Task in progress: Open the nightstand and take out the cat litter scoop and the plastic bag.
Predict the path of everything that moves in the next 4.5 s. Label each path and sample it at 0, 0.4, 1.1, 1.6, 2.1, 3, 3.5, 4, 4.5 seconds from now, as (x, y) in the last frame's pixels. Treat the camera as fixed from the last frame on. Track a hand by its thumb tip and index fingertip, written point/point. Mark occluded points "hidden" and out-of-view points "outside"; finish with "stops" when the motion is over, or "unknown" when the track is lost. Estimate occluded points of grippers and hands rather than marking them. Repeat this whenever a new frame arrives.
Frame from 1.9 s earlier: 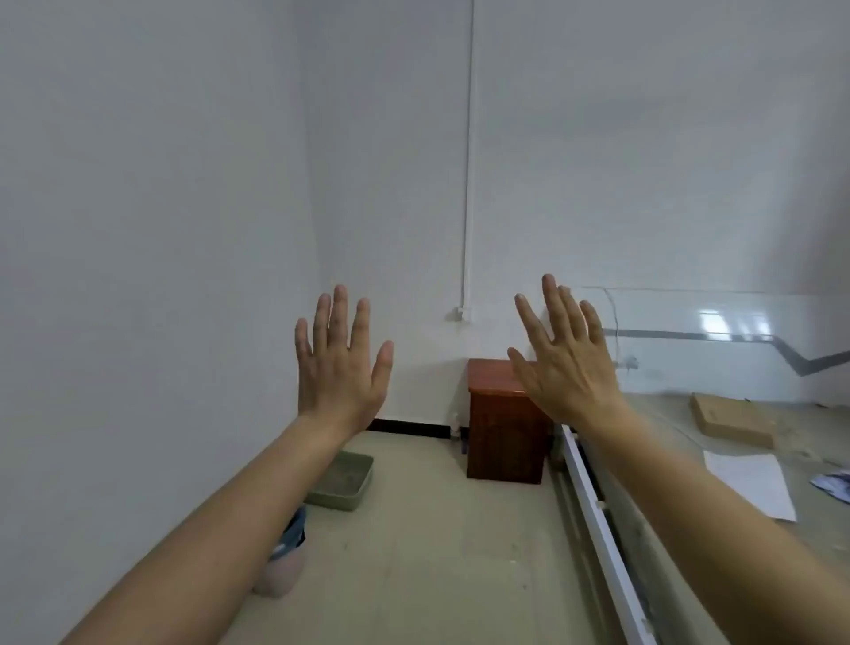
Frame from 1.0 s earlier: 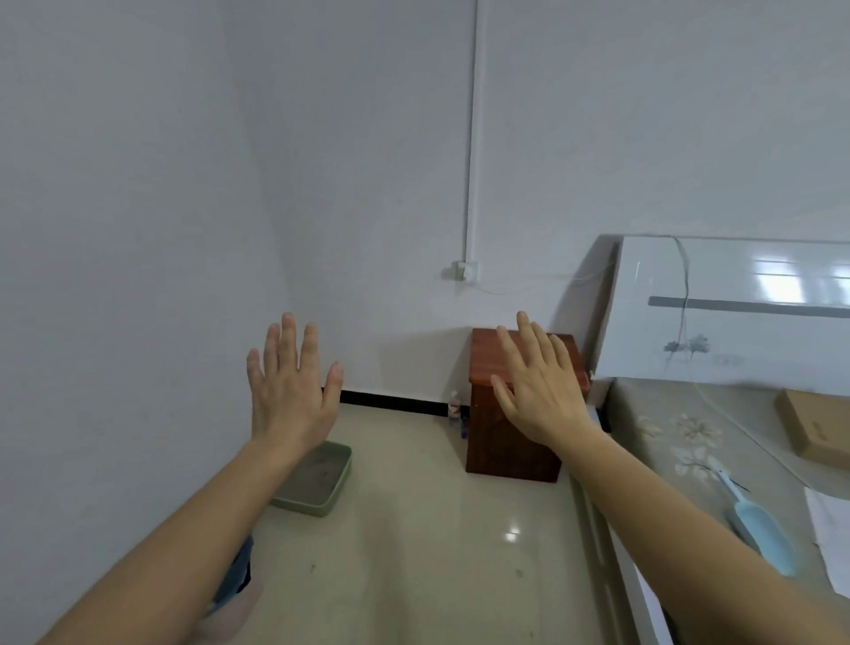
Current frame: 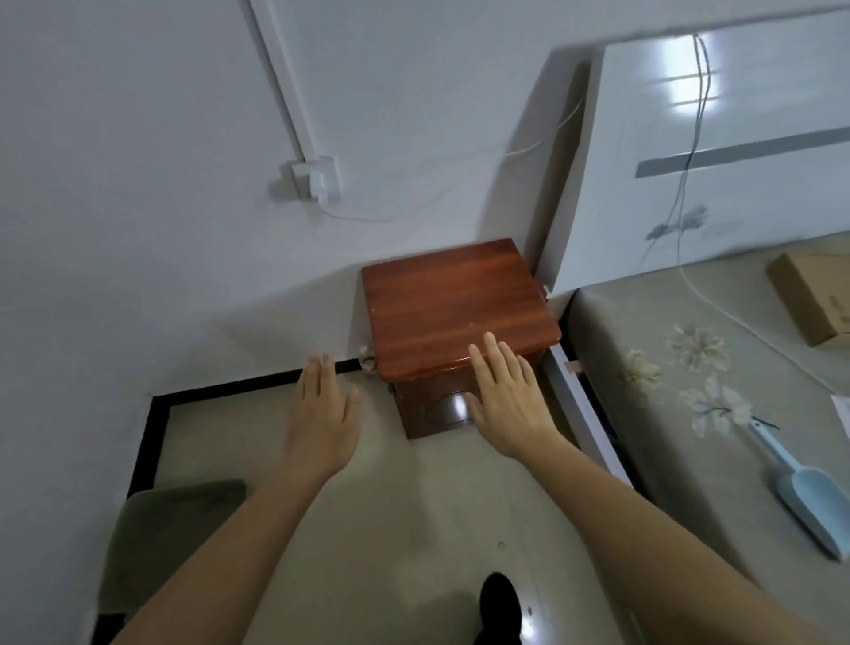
red-brown wooden nightstand door: (441, 414) (441, 414) (453, 392) (469, 414) (513, 445) (565, 412) stops
white slotted litter scoop: hidden hidden hidden hidden hidden hidden (417, 397) (421, 391) (460, 394)
left hand: (351, 388)/(323, 353) (387, 428)/(377, 402) (400, 415)/(397, 394) (407, 432)/(412, 440) (415, 411)/(422, 389) (413, 418)/(415, 395) (411, 431)/(406, 412) (413, 429)/(401, 414) (438, 430)/(436, 415)
right hand: (466, 392)/(476, 344) (447, 428)/(450, 399) (437, 404)/(443, 386) (442, 421)/(440, 411) (484, 465)/(484, 458) (514, 440)/(521, 407) (451, 420)/(454, 406) (419, 407)/(429, 411) (485, 397)/(482, 399)

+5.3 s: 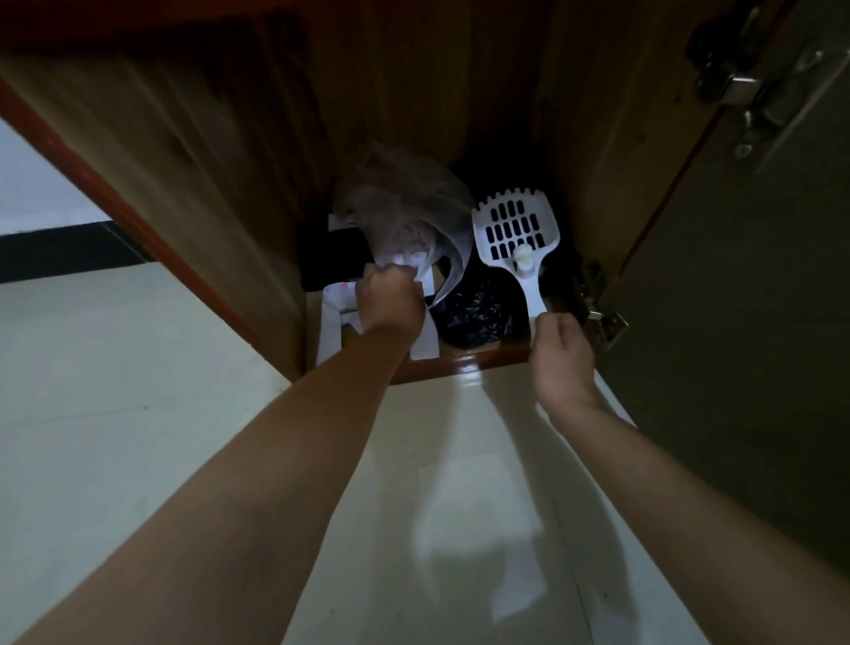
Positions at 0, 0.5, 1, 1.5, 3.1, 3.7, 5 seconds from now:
red-brown wooden nightstand door: (750, 332) (750, 332) (750, 332) (750, 332) (750, 332) (713, 378) (492, 244)
white slotted litter scoop: (521, 249) (502, 223) (365, 393) outside hidden hidden outside
clear plastic bag with red print: (405, 213) (393, 203) (312, 354) outside hidden hidden outside
left hand: (412, 281)/(407, 280) (375, 267)/(388, 259) (259, 438)/(282, 425) outside (317, 398)/(323, 325) (197, 370)/(218, 322) outside
right hand: (547, 316)/(535, 334) (538, 295)/(524, 312) (408, 453)/(424, 475) outside outside outside outside/(13, 265)

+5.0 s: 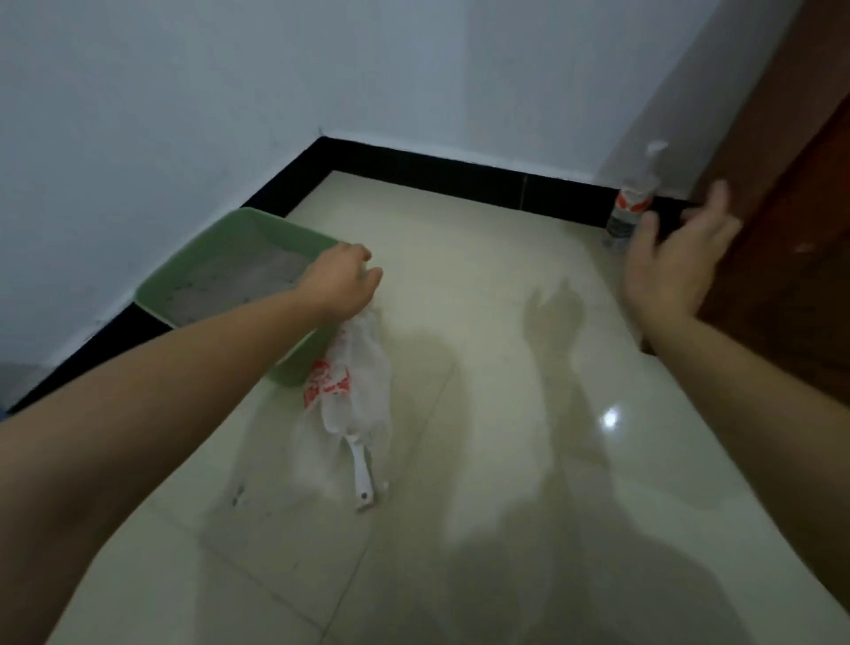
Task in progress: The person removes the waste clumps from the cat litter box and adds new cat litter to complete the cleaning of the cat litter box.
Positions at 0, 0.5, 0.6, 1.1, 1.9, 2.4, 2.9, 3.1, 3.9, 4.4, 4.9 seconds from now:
white slotted litter scoop: (349, 432) (349, 432) (349, 432) (349, 432) (231, 399) (247, 445) stops
clear plastic bag with red print: (345, 386) (345, 386) (342, 379) (304, 395) (183, 460) (184, 452) (170, 464) (162, 451) (197, 460) (183, 455) (202, 470)
left hand: (378, 267)/(364, 257) (296, 390)/(287, 393) (309, 391)/(302, 399) (272, 401)/(267, 405) (161, 464)/(161, 474) (146, 465)/(144, 477) (163, 457)/(162, 493) (136, 457)/(126, 457) (217, 519)/(173, 465) (172, 507)/(192, 485) (223, 517)/(191, 465)
right hand: (664, 211)/(731, 191) (346, 357)/(360, 345) (333, 371)/(349, 351) (339, 373)/(358, 364) (242, 398)/(274, 383) (282, 375)/(295, 381) (224, 425)/(212, 415) (256, 434)/(200, 412) (252, 443)/(218, 394) (238, 424)/(221, 428) (256, 473)/(233, 429)

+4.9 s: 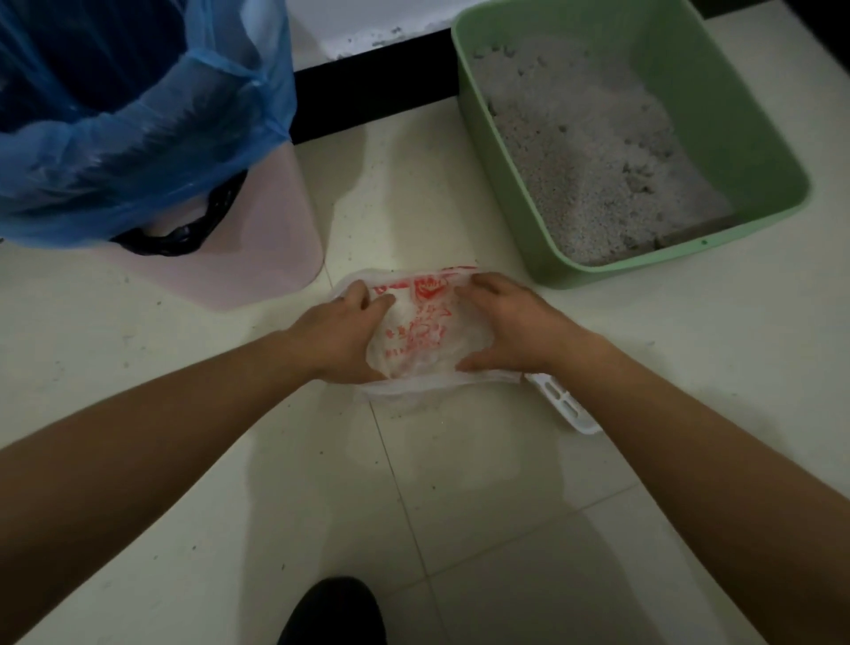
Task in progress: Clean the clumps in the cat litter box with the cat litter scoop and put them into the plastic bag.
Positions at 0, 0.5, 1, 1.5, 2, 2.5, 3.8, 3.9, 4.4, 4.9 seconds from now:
white slotted litter scoop: (567, 404) (605, 395) (823, 252) (826, 192) outside (831, 216) (722, 250) (724, 246) (795, 196) (812, 178)
clear plastic bag with red print: (425, 330) (439, 313) (492, 328) (492, 328) (492, 328) (492, 328) (492, 328) (492, 328) (489, 321) (446, 322)
green litter box: (618, 140) (618, 140) (618, 140) (634, 140) (674, 183) (688, 183) stops
bunch of grey litter clumps: hidden hidden hidden hidden hidden hidden (616, 219) (619, 211) (663, 184) (667, 173)
left hand: (399, 379)/(394, 290) (405, 340)/(387, 284) (481, 184)/(456, 192) (550, 231)/(506, 158) (536, 234)/(527, 165) (541, 244)/(527, 177) (522, 205)/(520, 194) (485, 256)/(489, 218) (438, 225)/(441, 248) (404, 241)/(384, 247)
right hand: (459, 364)/(458, 288) (566, 447)/(621, 318) (692, 307)/(794, 207) (682, 254)/(770, 174) (800, 194)/(844, 206) (754, 226)/(742, 166) (663, 243)/(683, 279) (676, 239)/(691, 275) (732, 225)/(737, 271) (724, 221)/(747, 259)

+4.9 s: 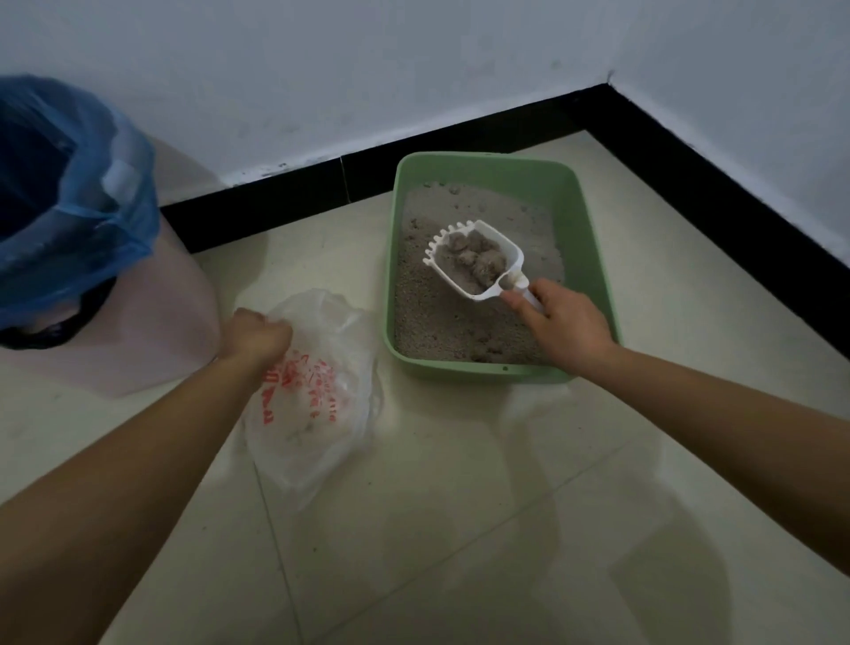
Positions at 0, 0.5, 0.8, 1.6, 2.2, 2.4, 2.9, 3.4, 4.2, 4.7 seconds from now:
white slotted litter scoop: (483, 263) (480, 263) (473, 263) (338, 273) (310, 310) (322, 295) (493, 260) (536, 330) (496, 332) (487, 318)
clear plastic bag with red print: (312, 388) (314, 397) (300, 351) (295, 322) (285, 335) (285, 333) (293, 301) stops
bunch of grey litter clumps: (473, 258) (473, 262) (469, 262) (345, 273) (290, 366) stops
left hand: (283, 323)/(270, 329) (343, 301)/(325, 312) (331, 257)/(306, 196) (270, 352)/(267, 357) (251, 369)/(244, 361) (264, 354)/(237, 347) (374, 281)/(364, 279) (386, 273)/(386, 291) (381, 274)/(390, 292) (374, 274)/(382, 285)
right hand: (509, 290)/(535, 317) (507, 292)/(536, 319) (501, 293)/(528, 319) (360, 284)/(402, 303) (365, 298)/(364, 300) (353, 294)/(383, 298) (505, 256)/(556, 265) (546, 318)/(584, 312) (498, 323)/(525, 340) (496, 314)/(523, 333)

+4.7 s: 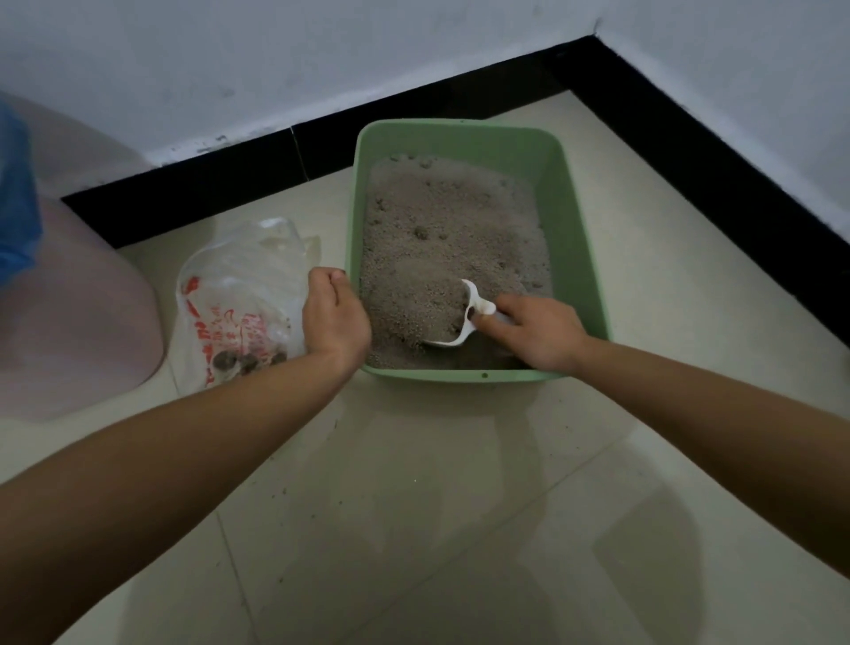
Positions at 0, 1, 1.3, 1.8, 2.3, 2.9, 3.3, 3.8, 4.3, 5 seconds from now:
white slotted litter scoop: (465, 314) (465, 244) (462, 245) (444, 246) (358, 267) (249, 287) (240, 337) (226, 300) (494, 213) (438, 213)
clear plastic bag with red print: (243, 309) (243, 309) (243, 309) (243, 309) (236, 343) (233, 357) (228, 357) (234, 354) (230, 317) (230, 317)
bunch of small grey litter clumps: hidden (457, 241) (459, 248) (450, 251) (373, 265) (262, 281) (254, 332) (241, 374) stops
left hand: (333, 270)/(344, 281) (318, 279)/(355, 313) (319, 279)/(359, 314) (284, 284)/(321, 314) (253, 383)/(159, 358) (163, 391)/(162, 379) (143, 383)/(161, 384) (162, 361)/(147, 358) (347, 265)/(335, 271) (347, 256)/(350, 275)
right hand: (474, 310)/(505, 329) (507, 256)/(540, 297) (508, 257)/(541, 301) (487, 264)/(517, 300) (405, 275)/(451, 305) (283, 284)/(345, 301) (293, 327)/(313, 328) (263, 296)/(309, 286) (525, 207)/(571, 239) (467, 223)/(490, 216)

